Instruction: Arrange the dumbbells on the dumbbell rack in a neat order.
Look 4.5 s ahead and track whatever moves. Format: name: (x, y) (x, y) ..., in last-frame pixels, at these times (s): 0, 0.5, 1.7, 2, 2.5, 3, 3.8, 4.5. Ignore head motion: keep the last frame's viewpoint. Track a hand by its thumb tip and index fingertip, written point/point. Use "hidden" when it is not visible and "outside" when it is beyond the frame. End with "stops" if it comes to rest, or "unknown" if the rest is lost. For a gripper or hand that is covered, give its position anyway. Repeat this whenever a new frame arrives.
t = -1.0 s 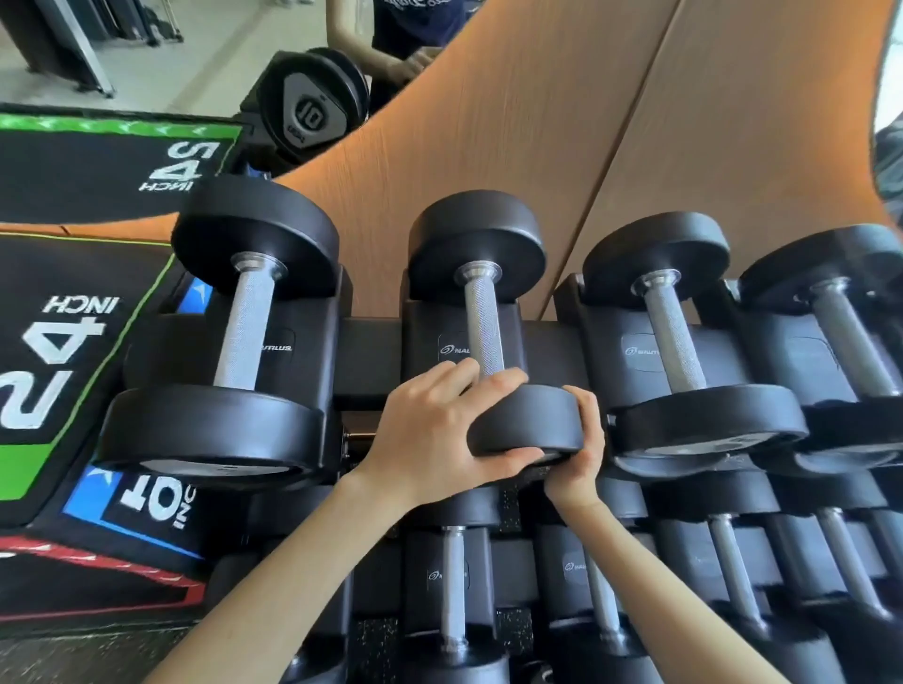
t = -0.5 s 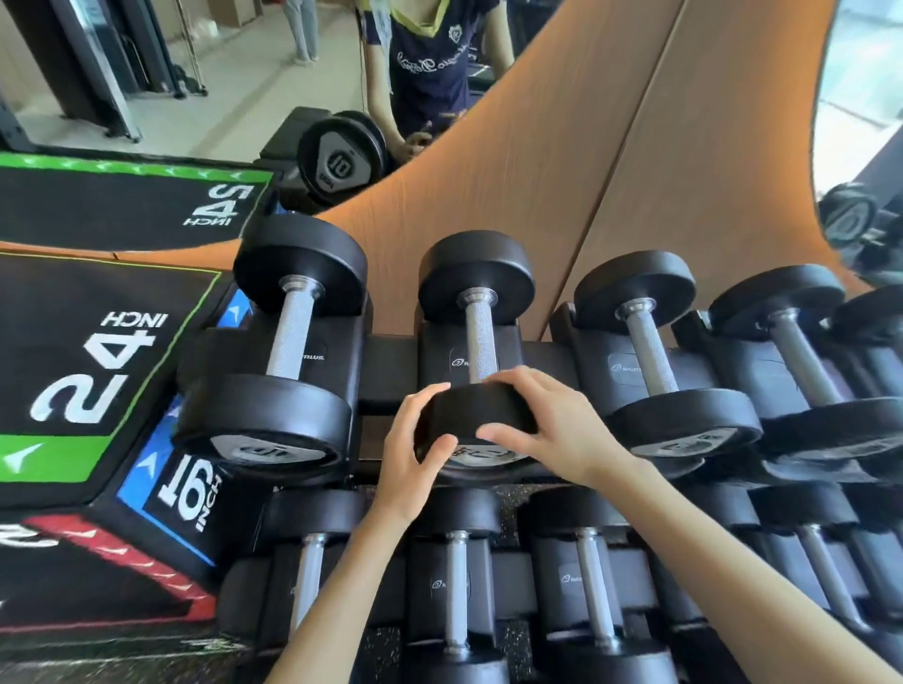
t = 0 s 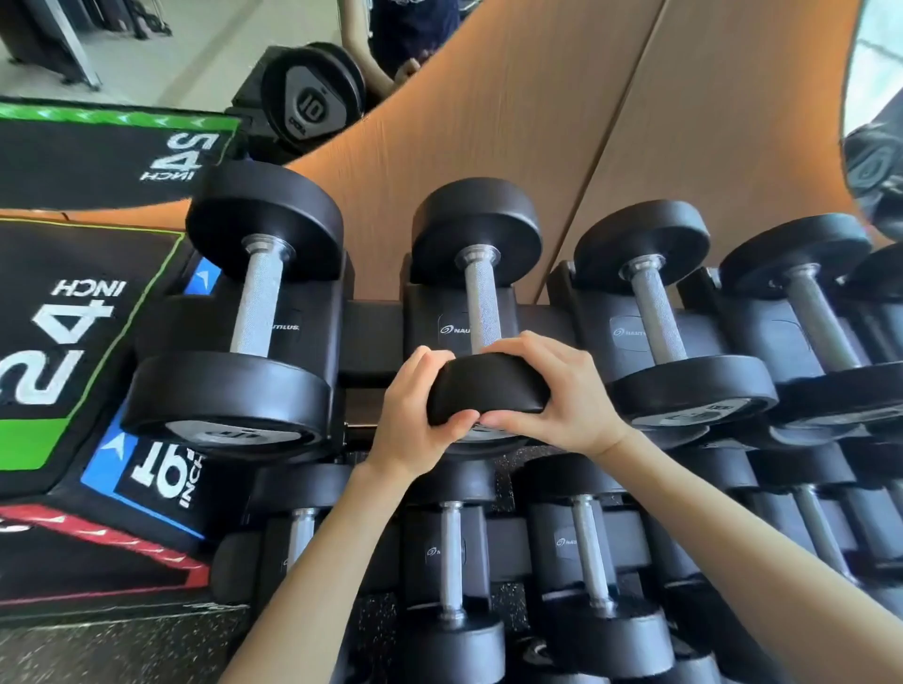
black 10 dumbbell with chrome handle: (255, 310) (255, 310) (255, 310) (255, 310) (255, 310) (242, 305) (231, 306) (195, 309)
left hand: (478, 392)/(460, 365) (521, 398)/(480, 352) (332, 526)/(337, 449) (182, 591)/(189, 492) (134, 487)/(118, 399) (142, 411)/(153, 350) (201, 399)/(199, 347) (156, 400)/(181, 360)
right hand: (475, 405)/(486, 349) (532, 386)/(528, 352) (506, 480)/(526, 389) (404, 575)/(426, 483) (218, 496)/(241, 409) (134, 423)/(198, 351) (226, 385)/(287, 350) (102, 425)/(174, 350)

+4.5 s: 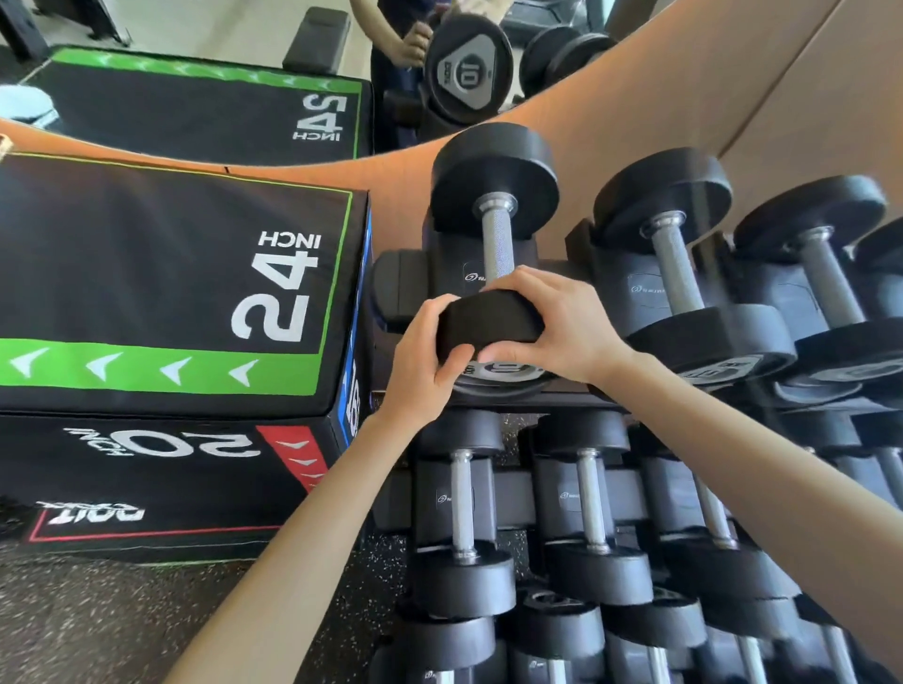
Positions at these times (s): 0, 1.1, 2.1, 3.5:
black 10 dumbbell with chrome handle: (498, 254) (503, 255) (515, 256) (576, 328)
left hand: (475, 331)/(457, 301) (532, 331)/(487, 291) (521, 332)/(480, 300) outside
right hand: (474, 345)/(486, 288) (584, 306)/(556, 307) (562, 314)/(554, 288) outside

